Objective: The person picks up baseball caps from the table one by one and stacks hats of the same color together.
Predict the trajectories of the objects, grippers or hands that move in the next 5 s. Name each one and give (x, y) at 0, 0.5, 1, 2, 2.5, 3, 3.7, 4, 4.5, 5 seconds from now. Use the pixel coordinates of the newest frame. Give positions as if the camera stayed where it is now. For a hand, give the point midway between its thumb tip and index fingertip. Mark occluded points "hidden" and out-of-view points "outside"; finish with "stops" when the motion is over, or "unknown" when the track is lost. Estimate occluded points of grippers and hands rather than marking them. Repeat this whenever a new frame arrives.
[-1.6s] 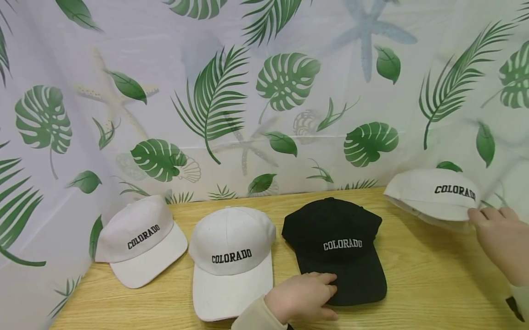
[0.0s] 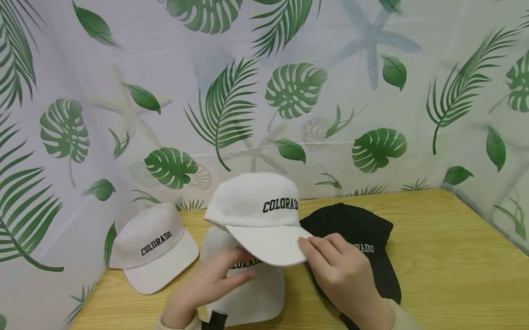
white Colorado baseball cap: (259, 214) (244, 235) (245, 251) (238, 260) (241, 262) (241, 263) (243, 263) stops
left hand: (266, 256) (213, 233) (220, 239) (209, 231) (215, 238) (213, 238) (219, 237) stops
right hand: (310, 236) (261, 257) (270, 268) (265, 276) (270, 283) (271, 288) (268, 291) (268, 295) (270, 295) (274, 292)

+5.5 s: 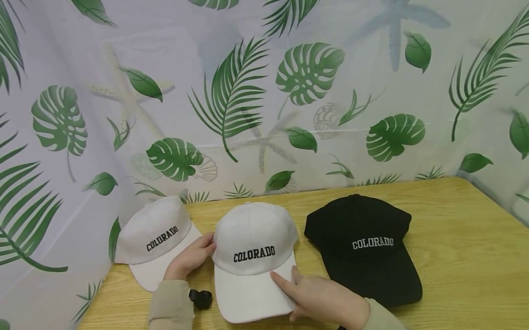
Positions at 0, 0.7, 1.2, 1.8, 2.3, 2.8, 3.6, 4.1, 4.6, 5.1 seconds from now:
left hand: (232, 232) (233, 219) (241, 224) (248, 227) (251, 227) (247, 226) (336, 216) (344, 216) (337, 222) (336, 237)
right hand: (286, 287) (285, 295) (284, 294) (284, 237) (278, 235) (288, 231) (371, 207) (366, 210) (389, 203) (400, 234)

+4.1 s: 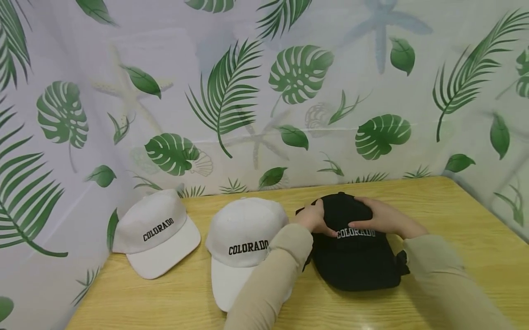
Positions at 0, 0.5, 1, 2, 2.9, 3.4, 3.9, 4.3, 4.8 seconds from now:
left hand: (332, 211) (326, 216) (324, 230) (329, 233) (239, 221) (225, 252) (231, 252) (231, 254) (188, 241)
right hand: (353, 206) (374, 199) (384, 228) (381, 233) (369, 236) (300, 244) (292, 247) stops

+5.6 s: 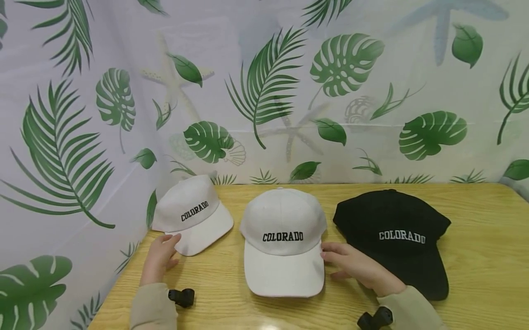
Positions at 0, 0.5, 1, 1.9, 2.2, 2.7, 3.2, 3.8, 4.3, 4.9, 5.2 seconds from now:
white Colorado baseball cap: (193, 214) (192, 211) (192, 211) (204, 176) (236, 176) (278, 189) (284, 219) (285, 240) (285, 244) (284, 238) (284, 229)
left hand: (191, 229) (223, 226) (225, 225) (189, 188) (203, 192) (267, 206) (295, 248) (297, 274) (256, 211) (258, 195) (260, 193)
right hand: (323, 243) (324, 242) (323, 242) (322, 243) (322, 242) (324, 240) (327, 232) (330, 230) (331, 212) (316, 196) (315, 192)

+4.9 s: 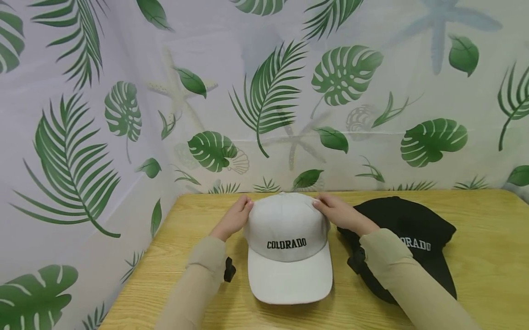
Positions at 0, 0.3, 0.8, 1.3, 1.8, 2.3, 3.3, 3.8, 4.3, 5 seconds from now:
left hand: (262, 202) (264, 201) (266, 202) (272, 202) (270, 200) (289, 193) (272, 190) (265, 248) (271, 237) (263, 232)
right hand: (319, 203) (318, 198) (305, 242) (300, 265) (305, 265) (307, 266) (316, 272) (327, 245) (318, 243) (328, 233)

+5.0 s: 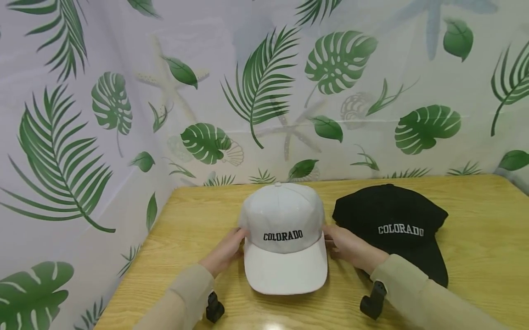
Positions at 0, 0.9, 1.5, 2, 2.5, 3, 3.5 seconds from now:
left hand: (259, 224) (254, 210) (269, 216) (276, 222) (300, 217) unknown
right hand: (324, 222) (321, 206) (300, 211) (322, 223) (363, 214) (363, 212) (359, 208)

